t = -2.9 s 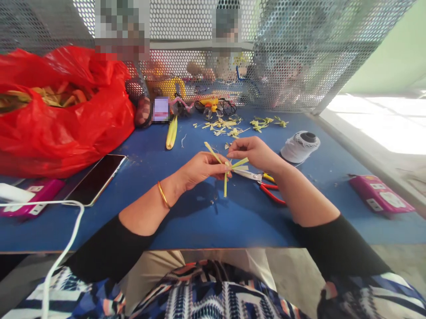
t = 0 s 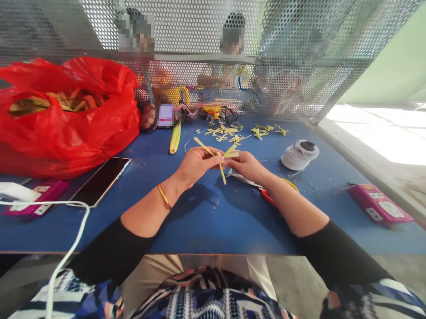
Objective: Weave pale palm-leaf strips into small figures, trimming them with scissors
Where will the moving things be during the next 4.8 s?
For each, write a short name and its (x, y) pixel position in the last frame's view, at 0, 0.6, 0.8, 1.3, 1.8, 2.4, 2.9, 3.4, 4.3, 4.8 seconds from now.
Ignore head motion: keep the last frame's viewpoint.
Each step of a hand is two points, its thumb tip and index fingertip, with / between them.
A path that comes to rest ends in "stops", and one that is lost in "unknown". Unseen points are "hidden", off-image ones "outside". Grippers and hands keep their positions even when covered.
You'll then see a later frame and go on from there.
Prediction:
woven palm-leaf figure: (220, 158) (215, 162) (221, 170) (214, 154) (223, 173) (219, 157) (224, 176) (214, 186) stops
left hand: (226, 159)/(224, 157) (223, 163)/(220, 162) (231, 175)/(223, 169) (218, 154)/(213, 153) (229, 178)/(225, 174) (215, 159)/(215, 160) (211, 173)/(213, 175) (205, 182)/(212, 177) (209, 187)/(206, 189) (209, 182)/(207, 183)
right hand: (222, 163)/(230, 169) (220, 163)/(222, 170) (227, 156)/(229, 162) (220, 164)/(226, 171) (227, 161)/(234, 166) (222, 161)/(227, 167) (223, 163)/(224, 169) (220, 175)/(220, 181) (216, 177)/(217, 183) (215, 179)/(217, 184)

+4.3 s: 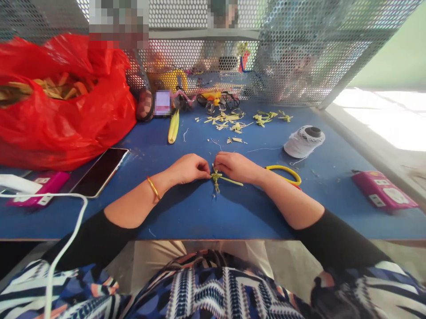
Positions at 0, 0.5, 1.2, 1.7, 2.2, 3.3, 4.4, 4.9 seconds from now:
left hand: (209, 176)/(207, 178) (210, 171)/(207, 173) (206, 164)/(208, 168) (201, 174)/(201, 178) (203, 174)/(205, 174) (212, 163)/(213, 166) (220, 173)/(218, 169) (222, 170)/(217, 169)
right hand: (216, 166)/(218, 172) (215, 167)/(217, 173) (216, 168)/(216, 174) (217, 167)/(216, 173) (217, 167)/(215, 173) (216, 168)/(217, 172) (217, 166)/(220, 170) (219, 156)/(216, 152)

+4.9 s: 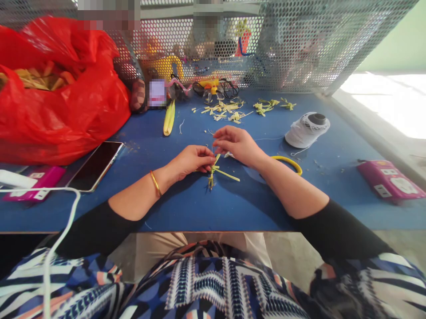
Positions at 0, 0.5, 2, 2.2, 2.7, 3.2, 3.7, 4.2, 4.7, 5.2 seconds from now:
woven palm-leaf figure: (214, 168) (213, 169) (210, 166) (210, 163) (213, 163) (213, 160) (213, 156) (214, 158) (212, 160) (212, 163)
left hand: (219, 162)/(214, 161) (218, 159)/(212, 158) (205, 157)/(209, 158) (207, 156)/(210, 156) (208, 153)/(208, 155) (208, 153)/(207, 155) (206, 154)/(206, 156) (213, 148)/(204, 149) (212, 147)/(203, 147) (212, 152)/(205, 151)
right hand: (215, 147)/(213, 144) (218, 158)/(216, 160) (218, 156)/(209, 154) (217, 156)/(208, 154) (218, 154)/(214, 156) (218, 151)/(218, 153) (215, 143)/(220, 143) (215, 148)/(219, 145) (215, 149)/(217, 147) (216, 153)/(216, 151)

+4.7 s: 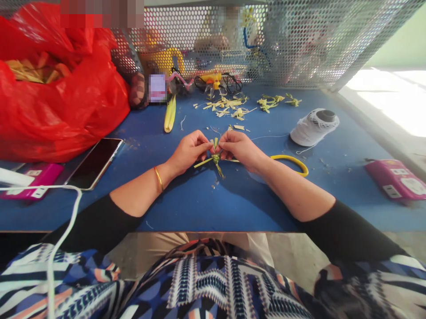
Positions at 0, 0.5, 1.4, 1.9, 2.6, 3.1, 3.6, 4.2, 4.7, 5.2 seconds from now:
woven palm-leaf figure: (216, 158) (215, 162) (214, 161) (215, 156) (212, 157) (218, 139) (216, 143) (207, 143) (197, 136) (199, 120)
red and yellow handled scissors: (271, 160) (271, 160) (271, 160) (271, 160) (271, 160) (271, 160) (271, 160) (271, 160) (269, 163) (275, 153)
left hand: (216, 144)/(207, 145) (216, 150)/(208, 149) (214, 151)/(208, 151) (218, 140)/(212, 143) (215, 137)/(209, 139) (219, 129)/(216, 136) (222, 144)/(221, 145) (212, 142)/(210, 147) (204, 136)/(202, 139) (204, 118)/(202, 120)
right hand: (218, 147)/(221, 145) (219, 151)/(219, 149) (216, 152)/(219, 150) (214, 144)/(221, 146) (213, 152)/(211, 146) (221, 127)/(226, 131) (224, 132)/(225, 131) (239, 125)/(239, 123) (283, 173)/(272, 162) (279, 164)/(266, 151)

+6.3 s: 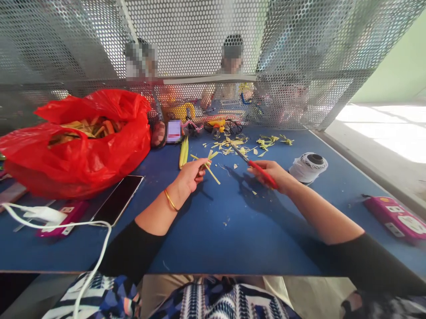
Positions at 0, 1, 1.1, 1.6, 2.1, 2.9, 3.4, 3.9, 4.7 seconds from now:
woven palm-leaf figure: (207, 164) (215, 170) (215, 170) (215, 169) (214, 163) (215, 162) (216, 163) (210, 157) (214, 162)
red and yellow handled scissors: (250, 164) (242, 183) (242, 183) (243, 184) (249, 170) (246, 178) (246, 180) (246, 177) (252, 178)
left hand: (210, 160)/(210, 163) (217, 166)/(216, 169) (217, 167)/(216, 170) (216, 167)/(218, 170) (214, 160)/(215, 160) (220, 162)/(214, 159) (219, 162)/(214, 159) (215, 156)/(206, 155) (217, 162)/(212, 161)
right hand: (243, 173)/(244, 172) (232, 191)/(235, 191) (232, 191)/(235, 192) (230, 191)/(238, 197) (244, 176)/(239, 179) (239, 181)/(241, 194) (234, 185)/(246, 197) (247, 180)/(234, 191) (249, 175)/(236, 194)

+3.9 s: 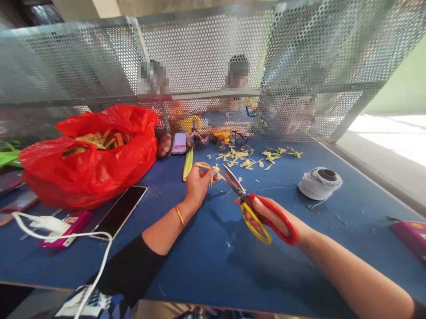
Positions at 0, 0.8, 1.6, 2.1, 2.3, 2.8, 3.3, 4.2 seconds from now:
woven palm-leaf figure: (213, 170) (217, 175) (218, 179) (216, 173) (221, 176) (239, 196) (241, 198) (242, 200)
red and yellow handled scissors: (247, 199) (248, 202) (249, 203) (263, 187) (264, 185) (258, 188) stops
left hand: (219, 169)/(209, 168) (220, 175)/(215, 175) (222, 177)/(217, 178) (217, 172)/(214, 167) (221, 176)/(219, 172) (246, 197)/(243, 193) (248, 199)/(245, 196) (249, 203)/(245, 197)
right hand: (251, 198)/(238, 208) (253, 192)/(239, 212) (249, 194)/(239, 213) (264, 187)/(250, 193) (251, 194)/(252, 188) (245, 201)/(250, 188) stops

